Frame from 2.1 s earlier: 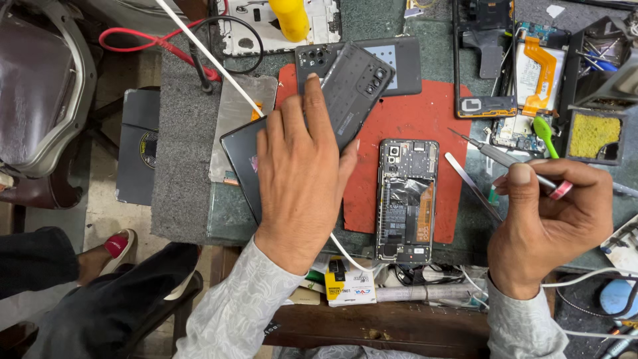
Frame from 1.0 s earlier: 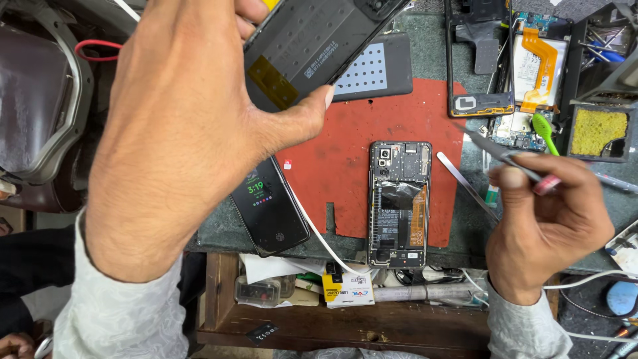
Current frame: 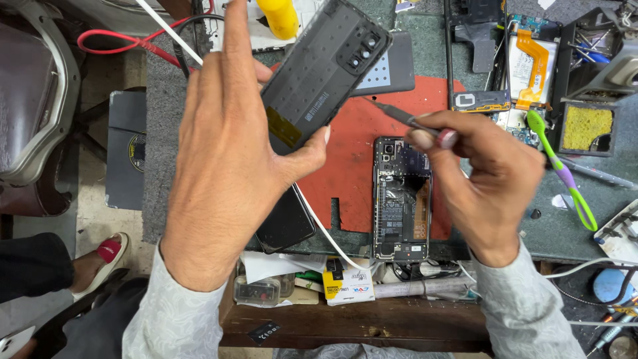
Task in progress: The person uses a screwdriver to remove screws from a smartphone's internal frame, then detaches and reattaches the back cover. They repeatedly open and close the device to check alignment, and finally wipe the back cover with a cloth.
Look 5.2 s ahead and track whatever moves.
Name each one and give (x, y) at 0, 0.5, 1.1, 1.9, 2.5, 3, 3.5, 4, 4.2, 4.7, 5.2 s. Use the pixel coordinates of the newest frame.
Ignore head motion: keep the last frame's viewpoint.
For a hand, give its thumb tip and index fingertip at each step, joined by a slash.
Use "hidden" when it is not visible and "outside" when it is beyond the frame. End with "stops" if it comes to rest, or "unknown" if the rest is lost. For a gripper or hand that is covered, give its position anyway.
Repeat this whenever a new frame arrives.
dark glossy phone back cover: (321, 76) (359, 104) (346, 105) stops
silver screwdriver with red cap: (411, 121) (517, 142) (476, 207) (467, 227) (474, 237) (469, 239) (469, 238) (530, 150) (509, 140) (477, 132) (454, 124)
left hand: (321, 137)/outside (355, 151)/(316, 40) (399, 210)/(389, 175) (395, 231)/(399, 213) (399, 240)/(393, 223) (397, 239)/(391, 224) (392, 236)/(388, 222) (428, 201)/(410, 180) (417, 191)/(414, 175) stops
right hand: (433, 127)/(426, 113) (547, 153)/(549, 152) (509, 213)/(501, 209) (496, 220)/(502, 219) (503, 229)/(516, 236) (501, 231)/(512, 237) (485, 233)/(508, 232) (515, 156)/(559, 140) (505, 146)/(558, 122) (471, 137)/(517, 105) (455, 121)/(467, 89)

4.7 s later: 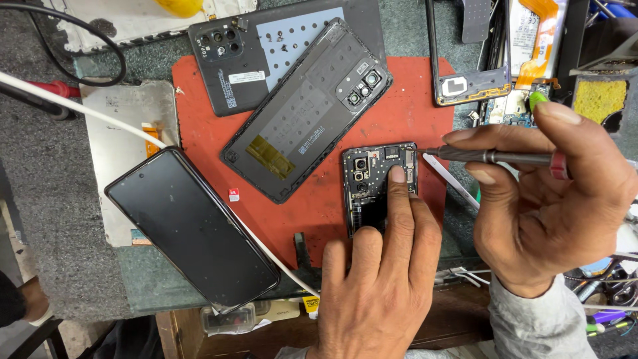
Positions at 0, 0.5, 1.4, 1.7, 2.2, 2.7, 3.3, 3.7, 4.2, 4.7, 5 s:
silver screwdriver with red cap: (493, 157) (464, 155) (461, 133) (478, 105) hidden hidden hidden outside (526, 238) (530, 266) (529, 267)
smartphone with exposed internals: (382, 214) (379, 214) (381, 213) (383, 213) (383, 212) (384, 210) (386, 210) (383, 216) (384, 237) stops
left hand: (410, 226)/(406, 200) (408, 225)/(401, 202) (408, 223)/(402, 203) (412, 228)/(405, 207) (412, 235)/(405, 209) (415, 235)/(408, 209) (416, 234)/(409, 207) (415, 236)/(406, 207) (388, 253)/(367, 223) (396, 267)/(392, 252) (394, 263)/(393, 249)
right hand: (481, 157)/(561, 128) (465, 147)/(487, 105) (452, 143)/(487, 89) (458, 116)/(520, 43) outside outside outside outside (523, 226)/(609, 223) (530, 256)/(618, 251) (531, 257)/(612, 255)

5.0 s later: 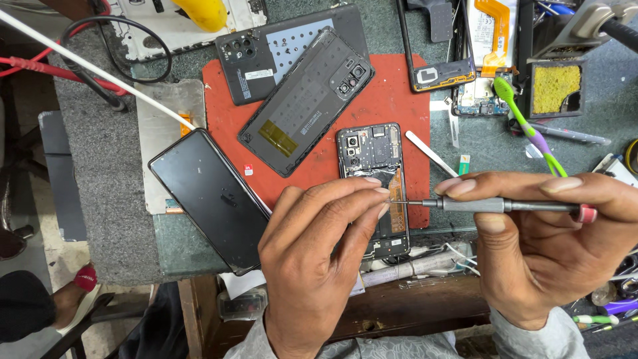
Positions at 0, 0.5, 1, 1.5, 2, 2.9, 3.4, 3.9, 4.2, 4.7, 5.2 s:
silver screwdriver with red cap: (488, 205) (481, 211) (473, 161) (440, 144) (422, 137) (409, 138) (408, 134) (530, 118) (527, 175) (482, 150) (495, 256)
white charging cable: (192, 128) (192, 128) (192, 128) (192, 128) (192, 128) (192, 128) (192, 128) (192, 128) (192, 128) (192, 128) (252, 199)
left hand: (380, 208)/(378, 192) (378, 209)/(376, 192) (389, 214)/(374, 177) (408, 220)/(389, 177) (400, 222)/(389, 178) (398, 222)/(390, 176) (403, 221)/(391, 174) (399, 211)/(394, 184) (400, 212)/(398, 196) (433, 263)/(443, 257) (363, 316)/(369, 293)
right hand: (491, 199)/(545, 183) (483, 206)/(536, 182) (477, 161)/(525, 142) (430, 145)/(466, 121) (424, 136)/(445, 98) (413, 137)/(417, 112) (411, 133)/(413, 102) (483, 134)/(559, 93) (499, 180)/(562, 162) (485, 167)/(511, 169) (434, 244)/(454, 230)

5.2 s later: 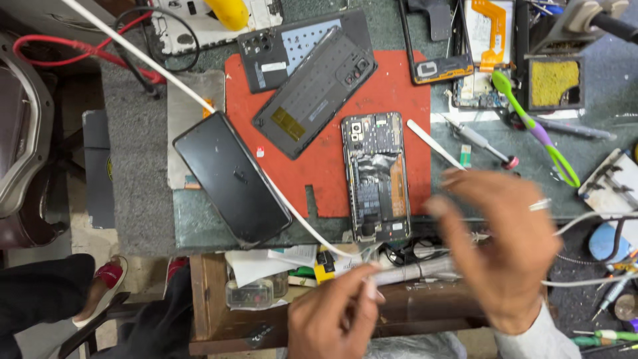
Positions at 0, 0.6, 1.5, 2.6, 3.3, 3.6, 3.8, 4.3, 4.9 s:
smartphone with exposed internals: (377, 177) (390, 154) hidden (325, 184) (254, 201) (247, 207) (251, 206) (259, 205) (293, 228)
white charging cable: (269, 179) (266, 160) hidden (219, 147) (196, 134) (200, 136) (222, 141) (240, 133) (303, 174)
left hand: (367, 288)/(372, 266) (337, 286)/(337, 250) (304, 240)/(314, 222) (301, 221)/(336, 194) (160, 243)/(229, 180) (167, 251)/(237, 189) (192, 244)/(258, 180) (179, 254)/(273, 175) (276, 244)/(284, 169)
right hand: (430, 206)/(445, 188) (423, 229)/(430, 196) (265, 292)/(248, 281) (393, 216)/(387, 198) (348, 292)/(349, 284) (353, 292)/(354, 283) (355, 286)/(360, 280) (364, 283)/(364, 266) (368, 319)/(362, 293)

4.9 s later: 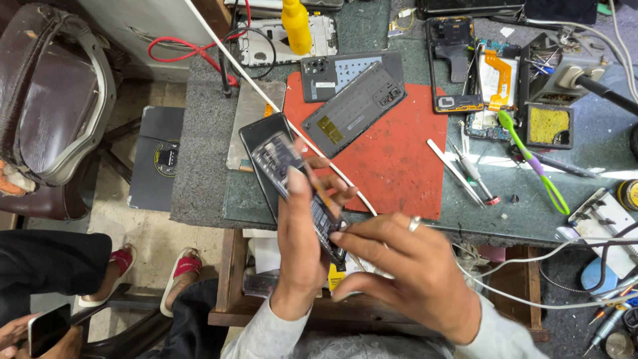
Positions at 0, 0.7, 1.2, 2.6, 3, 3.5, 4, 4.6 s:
dark glossy phone back cover: (354, 110) (355, 116) (343, 224) (343, 217) (346, 222) (350, 219) (358, 198) (354, 202)
smartphone with exposed internals: (301, 199) (300, 212) (326, 209) (342, 220) (344, 224) (345, 222) (357, 201) (352, 210)
white charging cable: (317, 152) (319, 154) (294, 138) (296, 143) (300, 148) (301, 154) (304, 141) (297, 143)
left hand: (292, 181)/(303, 144) (247, 192)/(304, 158) (273, 179)/(342, 167) (287, 187)/(334, 145) (289, 192)/(334, 148) (313, 192)/(340, 144) (324, 188)/(335, 175) (381, 227)/(327, 161)
right hand: (358, 263)/(356, 230) (367, 119)/(351, 92) (370, 218)/(354, 203) (365, 286)/(345, 259) (348, 298)/(353, 247) (340, 285)/(350, 222) (399, 232)/(394, 204) (404, 216)/(400, 206)

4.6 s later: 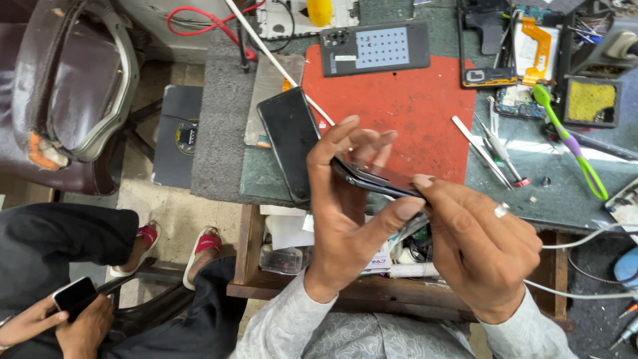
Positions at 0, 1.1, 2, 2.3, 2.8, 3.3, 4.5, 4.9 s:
dark glossy phone back cover: (381, 177) (374, 177) (335, 199) (311, 192) (379, 286) (415, 212) (408, 137) (409, 135)
smartphone with exposed internals: (379, 185) (372, 186) (335, 201) (311, 194) (379, 286) (415, 210) (407, 140) (408, 138)
white charging cable: (322, 114) (339, 103) (344, 135) (338, 136) stops
left hand: (411, 204)/(354, 133) (415, 204)/(353, 128) (252, 177)/(288, 126) (218, 175)/(270, 121) (344, 188)/(419, 216) (351, 180)/(396, 166) (389, 173)/(399, 112) (386, 172)/(400, 107)
right hand: (435, 194)/(432, 183) (439, 218)/(423, 186) (407, 258)/(403, 240) (402, 279)/(399, 218) (410, 293)/(383, 197) (453, 246)/(443, 165) (440, 167)/(436, 105) (442, 167)/(435, 102)

